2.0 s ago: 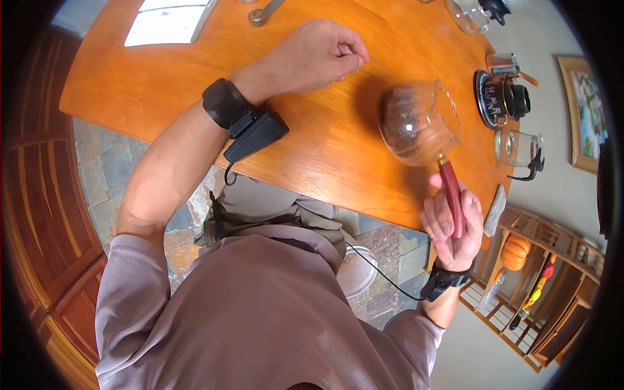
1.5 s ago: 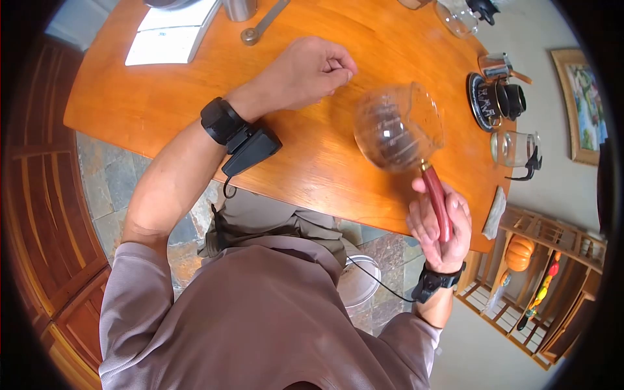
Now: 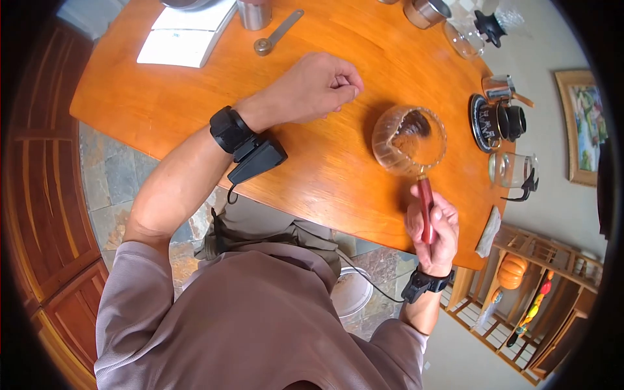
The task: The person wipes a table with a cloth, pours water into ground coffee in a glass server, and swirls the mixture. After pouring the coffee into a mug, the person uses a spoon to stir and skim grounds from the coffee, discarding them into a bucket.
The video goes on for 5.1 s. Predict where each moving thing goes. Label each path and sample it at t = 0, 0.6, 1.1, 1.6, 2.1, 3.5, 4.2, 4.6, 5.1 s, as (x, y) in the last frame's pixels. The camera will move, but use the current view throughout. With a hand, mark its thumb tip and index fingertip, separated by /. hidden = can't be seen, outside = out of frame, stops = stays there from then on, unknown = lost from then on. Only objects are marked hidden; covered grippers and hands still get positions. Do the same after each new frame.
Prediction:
glass coffee server with red wooden handle: (409, 141) (409, 133) (403, 137) (397, 120) stops
left hand: (356, 90)/(353, 91) (356, 91)/(354, 89) (360, 91)/(356, 93) outside/(483, 350) unknown
right hand: (440, 206)/(412, 186) (446, 204)/(414, 184) (445, 201)/(413, 182) (427, 181)/(400, 163) (427, 190)/(436, 167) (422, 185)/(438, 165) (422, 189)/(438, 168) stops

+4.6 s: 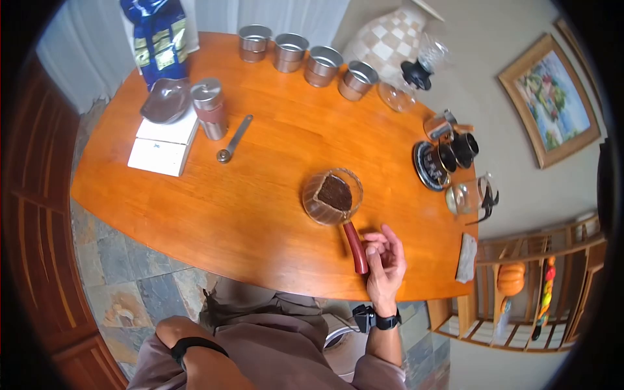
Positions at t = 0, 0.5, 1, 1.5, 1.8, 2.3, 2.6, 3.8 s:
glass coffee server with red wooden handle: (331, 197) (331, 197) (331, 197) (331, 197) (331, 197) (334, 197) (344, 223) (335, 200)
right hand: (369, 249)/(382, 225) (370, 248)/(382, 225) (370, 248)/(382, 224) (371, 247)/(380, 226) (374, 243)/(375, 227) (359, 235)/(339, 232) (378, 266)/(356, 256) (376, 238)/(351, 231)

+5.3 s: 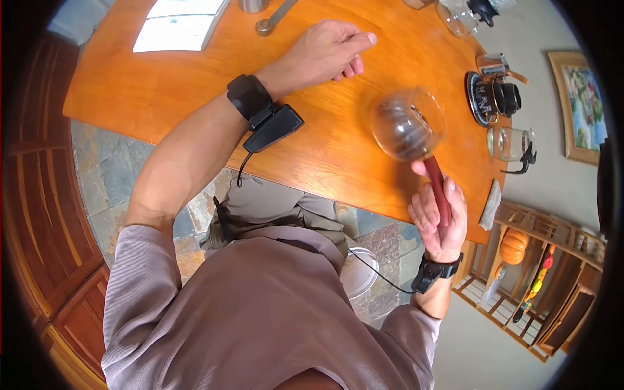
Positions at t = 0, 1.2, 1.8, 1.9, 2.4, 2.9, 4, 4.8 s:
glass coffee server with red wooden handle: (408, 125) (404, 82) stops
left hand: (375, 40)/(365, 52) (367, 47)/(364, 47) (362, 49)/(354, 35) (360, 51)/(351, 38) (362, 49)/(358, 46) (368, 57)/(366, 55) (332, 78)/(329, 80) (357, 82)/(351, 87)
right hand: (453, 175)/(419, 160) (456, 152)/(460, 134) (143, 331)/(101, 249) (153, 372)/(107, 304) (193, 389)/(177, 387) (254, 378)/(203, 354) (210, 366)/(172, 345) (237, 369)/(207, 361)

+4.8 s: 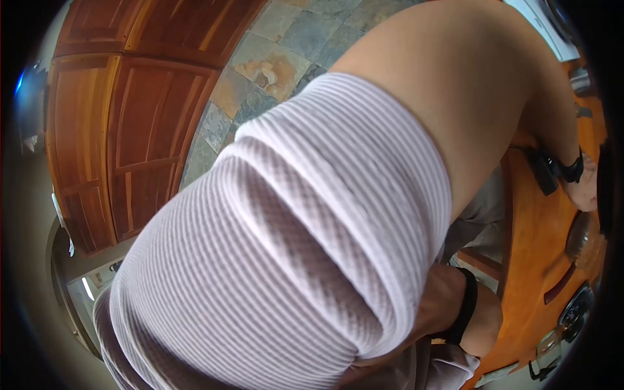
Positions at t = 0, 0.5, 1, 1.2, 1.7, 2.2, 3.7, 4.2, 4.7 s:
left hand: (574, 207)/(566, 203) (560, 203)/(550, 202) (549, 194)/(537, 195) (591, 201)/(580, 197) stops
right hand: (393, 323)/(394, 287) (358, 301)/(343, 285) (378, 308)/(363, 299) (389, 332)/(374, 309) (409, 319)/(408, 293) (459, 293)/(498, 244) unknown

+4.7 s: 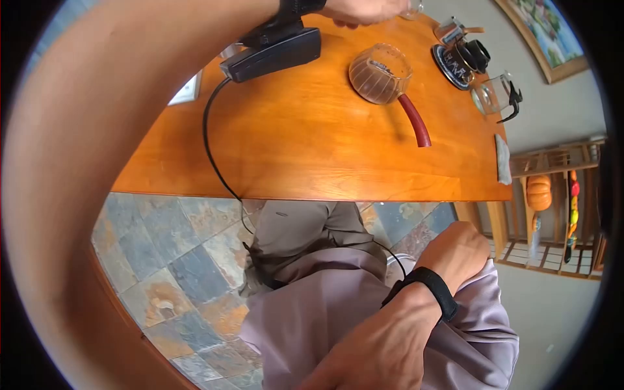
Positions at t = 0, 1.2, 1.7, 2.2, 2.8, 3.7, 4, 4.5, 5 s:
glass coffee server with red wooden handle: (379, 75) (379, 75) (379, 75) (379, 75) (379, 75) (362, 81) (362, 88) (368, 88) (360, 95)
left hand: (405, 12)/(362, 13) (394, 60)/(354, 63) unknown
right hand: outside outside/(266, 382) (524, 244)/(525, 234) (487, 172)/(478, 168) (455, 145)/(446, 143) (401, 119)/(386, 116) (404, 130)/(385, 123) (405, 146)/(385, 138) (403, 142)/(378, 141)

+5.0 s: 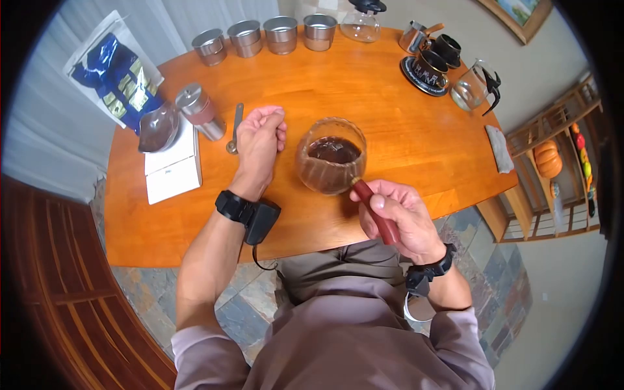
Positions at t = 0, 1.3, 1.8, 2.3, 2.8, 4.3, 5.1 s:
glass coffee server with red wooden handle: (331, 157) (336, 128) (339, 123) (330, 137) stops
left hand: (280, 110)/(279, 110) (284, 115)/(284, 116) (285, 114)/(284, 116) (286, 115)/(287, 117) (268, 104)/(283, 119) (509, 354)/(527, 322) (468, 341)/(473, 313)
right hand: (374, 193)/(355, 195) (384, 136)/(368, 148) (388, 133)/(370, 146) (380, 151)/(363, 159) (390, 110)/(386, 99) (374, 98)/(380, 92) (373, 100)/(377, 93)

